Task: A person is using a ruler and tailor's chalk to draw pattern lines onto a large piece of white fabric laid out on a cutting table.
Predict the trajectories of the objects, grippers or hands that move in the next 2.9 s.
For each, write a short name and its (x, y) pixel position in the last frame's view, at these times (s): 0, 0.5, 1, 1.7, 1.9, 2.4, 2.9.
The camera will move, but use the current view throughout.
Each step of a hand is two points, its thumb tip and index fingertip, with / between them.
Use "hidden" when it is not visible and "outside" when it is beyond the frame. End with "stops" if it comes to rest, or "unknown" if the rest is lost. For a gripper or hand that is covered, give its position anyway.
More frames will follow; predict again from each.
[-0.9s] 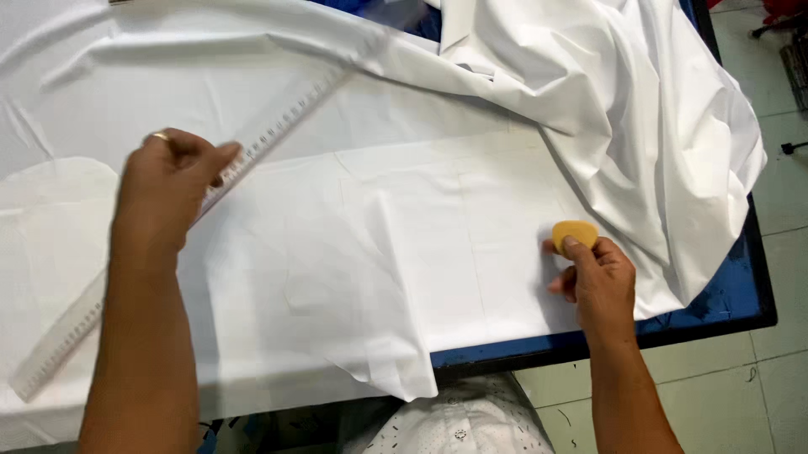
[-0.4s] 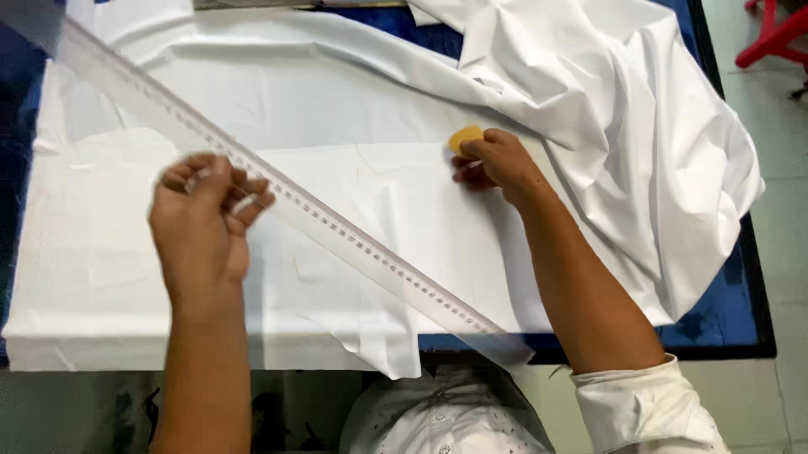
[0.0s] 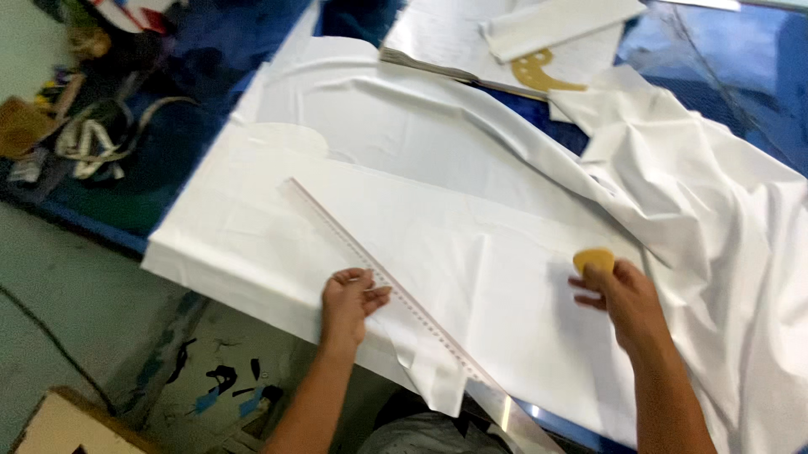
long clear straight ruler: (401, 306) (406, 255) (401, 243) (393, 224) (392, 227) (355, 214) (354, 203)
yellow tailor's chalk: (593, 261) (539, 337) (532, 327) (521, 314) (519, 313) (470, 331) (470, 389)
yellowish French curve ruler: (537, 73) (537, 73) (543, 60) (493, 80) (419, 155) (452, 211) (520, 286)
left hand: (370, 271)/(358, 272) (368, 204)/(360, 209) (541, 106)/(565, 80) (443, 133)/(459, 93) (400, 184)/(403, 144) (434, 244)/(452, 220) (487, 346)/(514, 330)
right hand: (588, 268)/(583, 263) (538, 340)/(537, 347) unknown

